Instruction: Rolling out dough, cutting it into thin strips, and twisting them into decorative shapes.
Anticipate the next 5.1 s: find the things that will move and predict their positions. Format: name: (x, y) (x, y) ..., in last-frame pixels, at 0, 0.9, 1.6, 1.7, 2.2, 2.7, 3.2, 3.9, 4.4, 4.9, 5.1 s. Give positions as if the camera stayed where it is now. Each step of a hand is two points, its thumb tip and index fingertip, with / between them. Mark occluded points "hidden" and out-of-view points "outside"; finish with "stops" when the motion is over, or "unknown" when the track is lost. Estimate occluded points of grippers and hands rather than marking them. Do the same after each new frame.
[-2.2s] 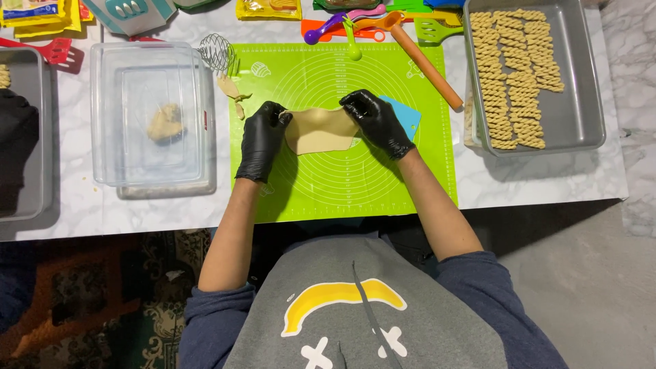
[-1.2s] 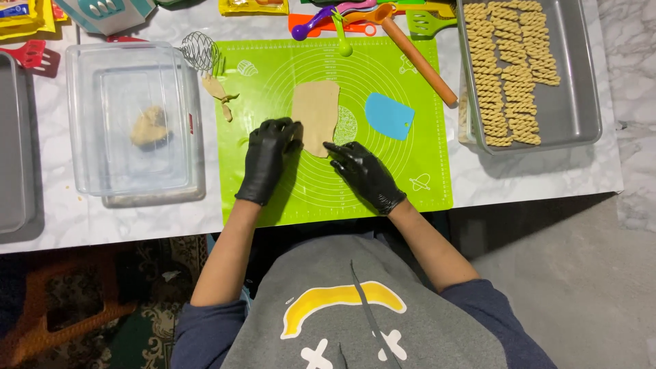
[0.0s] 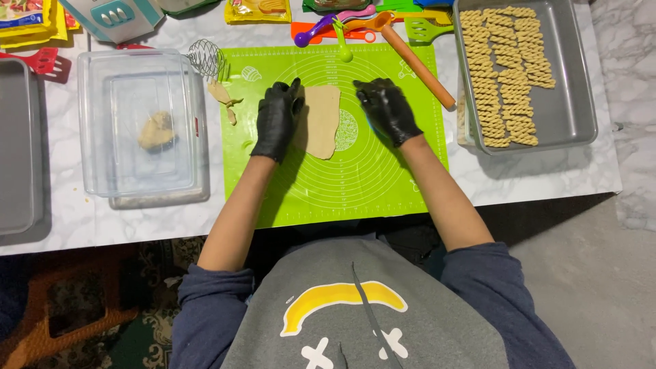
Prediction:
flat dough sheet: (321, 121) (316, 149) (332, 151) (333, 150) (312, 141) (305, 145) stops
wooden rolling pin: (418, 67) (418, 67) (418, 67) (418, 67) (418, 67) (418, 67) (415, 63) (345, 103) (313, 161) (307, 110) (311, 122)
left hand: (301, 103)/(298, 84) (304, 147)/(304, 142) (310, 146)/(310, 143) (309, 147)/(310, 145) (288, 104)/(284, 106) (302, 132)/(292, 107) (366, 191)/(361, 155) (387, 198)/(396, 187) (298, 159)/(274, 130) (282, 56)/(265, 25) (286, 88)/(270, 56)
right hand: (354, 94)/(353, 88) (338, 144)/(336, 138) (344, 123)/(338, 129) (348, 116)/(342, 122) (305, 94)/(310, 94) (368, 167)/(363, 170) (417, 77)/(436, 49) (358, 120)/(359, 99) (328, 149)/(322, 119) (321, 43)/(324, 15) (326, 71)/(335, 39)

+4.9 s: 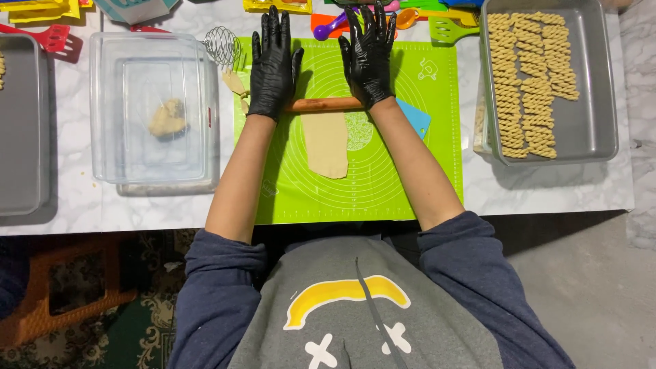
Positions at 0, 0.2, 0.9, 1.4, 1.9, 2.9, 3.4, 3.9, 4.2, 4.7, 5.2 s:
wooden rolling pin: (323, 105) (326, 118) (334, 162) (336, 181) (419, 78) (428, 69) stops
blue dough scraper: (414, 119) (414, 119) (414, 119) (414, 119) (414, 119) (370, 216) (326, 108) (308, 93) (306, 94) (317, 184) (313, 93)
left hand: (300, 47)/(285, 13) (303, 80)/(288, 46) (312, 170)/(307, 136) (311, 207)/(307, 175) (354, 204)/(350, 168) (302, 115)/(291, 97) (302, 102)/(296, 101) (299, 103)/(296, 103) (302, 106)/(295, 103) (301, 104)/(295, 103) (306, 104)/(300, 101)
right hand: (343, 36)/(348, 6) (345, 66)/(358, 33) (357, 163)/(357, 132) (360, 185)/(358, 170) (436, 103)/(441, 88) (361, 226)/(367, 174) (330, 104)/(340, 71) (314, 88)/(322, 47) (301, 101)/(307, 87) (322, 186)/(323, 146) (316, 90)/(322, 62)

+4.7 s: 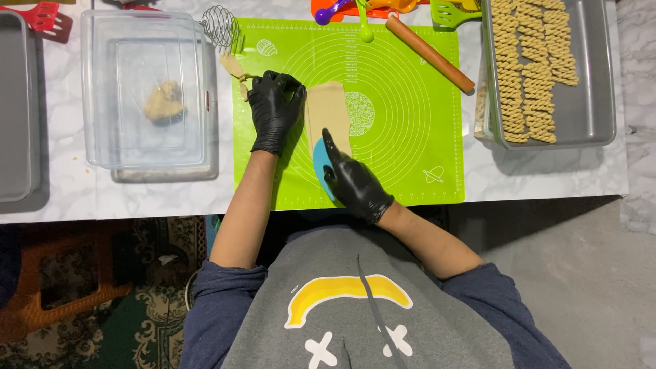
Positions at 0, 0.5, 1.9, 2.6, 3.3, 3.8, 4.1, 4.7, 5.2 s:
blue dough scraper: (323, 167) (317, 75) (324, 74) (331, 174) (333, 78) (338, 171) (345, 79) (339, 110) (352, 107)
left hand: (302, 90)/(296, 88) (307, 89)/(301, 86) (316, 87)/(306, 85) (319, 86)/(308, 84) (324, 87)/(312, 82) (329, 85)/(315, 79) (328, 85)/(316, 78) (329, 85)/(318, 78) (334, 88)/(322, 76)
right hand: (325, 171)/(326, 131) (319, 74)/(325, 45) (326, 73)/(329, 51) (334, 177)/(333, 138) (329, 75)/(333, 70) (342, 172)/(342, 138) (343, 78)/(353, 52) (336, 117)/(346, 96) (354, 113)/(359, 122)

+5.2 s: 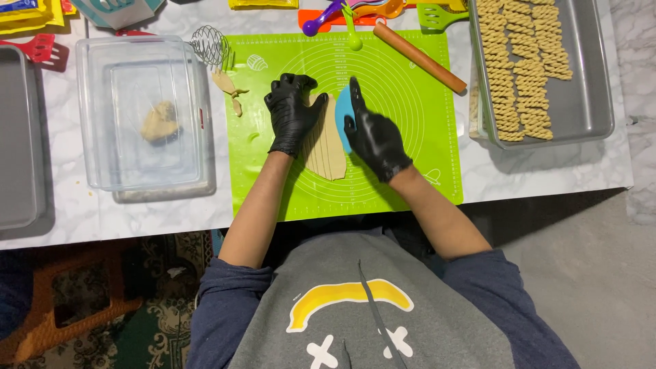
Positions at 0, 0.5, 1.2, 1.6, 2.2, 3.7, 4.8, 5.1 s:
blue dough scraper: (343, 116) (335, 98) (413, 142) (425, 126) (400, 126) (406, 131) (444, 129) (444, 129)
small dough trimming: hidden hidden hidden hidden hidden (345, 125) (246, 67) (246, 67)
left hand: (326, 97)/(313, 86) (328, 98)/(315, 86) (334, 105)/(335, 99) (334, 98)/(334, 97) (331, 87)/(328, 85) (340, 125)/(336, 121) (329, 104)/(326, 91) (338, 100)/(333, 94)
right hand: (346, 122)/(352, 130) (326, 103)/(334, 84) (408, 145)/(424, 106) (427, 125)/(448, 101) (401, 124)/(421, 95) (407, 130)/(425, 103) (396, 135)/(394, 116) (388, 138)/(381, 123)

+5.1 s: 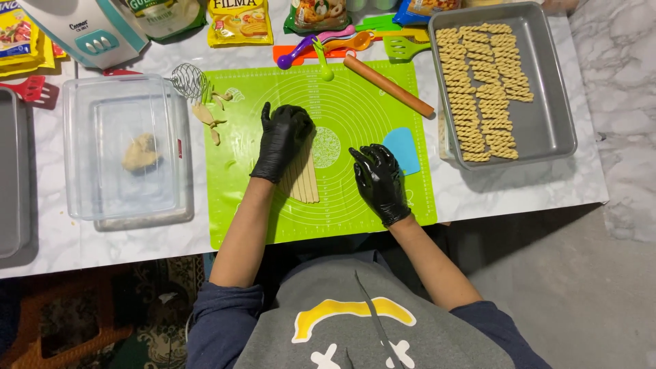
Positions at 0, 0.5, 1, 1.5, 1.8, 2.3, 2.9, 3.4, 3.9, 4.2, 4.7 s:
thin dough strip: hidden (312, 169) (312, 169) (314, 169) (310, 167) (319, 173) (349, 120) (340, 118) (343, 124) (344, 148) (343, 125)
left hand: (312, 128)/(307, 122) (313, 126)/(314, 120) (310, 126)/(317, 120) (307, 123)/(313, 117) (304, 120)/(306, 112) (333, 140)/(334, 133) (347, 105)/(348, 100) (310, 118)/(314, 114) (343, 132)/(338, 105) (342, 167)/(333, 138) (335, 127)/(328, 98)
right hand: (356, 164)/(348, 150) (348, 164)/(348, 149) (349, 166)/(352, 152) (351, 165)/(355, 150) (353, 166)/(355, 151) (351, 166)/(354, 149) (335, 139)/(338, 117) (369, 115)/(361, 109) (343, 131)/(344, 100) (346, 164)/(345, 135) (356, 120)/(360, 91)

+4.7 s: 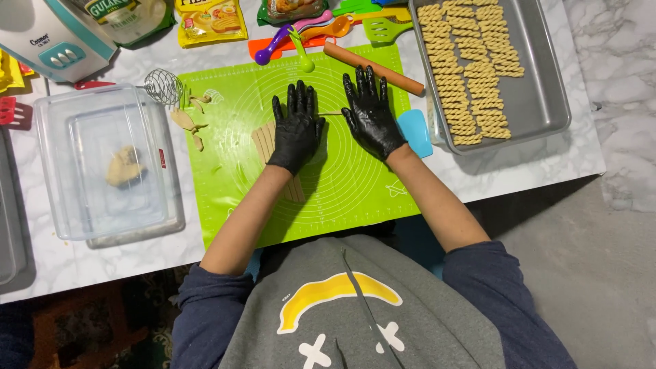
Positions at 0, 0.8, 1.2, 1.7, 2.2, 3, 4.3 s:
left hand: (323, 117)/(313, 87) (322, 143)/(316, 112) (305, 137)/(306, 106) (297, 121)/(292, 117) (314, 126)/(307, 96) (293, 128)/(298, 127) (301, 97)/(297, 93)
right hand: (343, 108)/(345, 76) (350, 136)/(350, 103) (358, 147)/(356, 117) (373, 107)/(381, 105) (355, 141)/(363, 112) (372, 113)/(378, 111) (384, 115)/(387, 106)

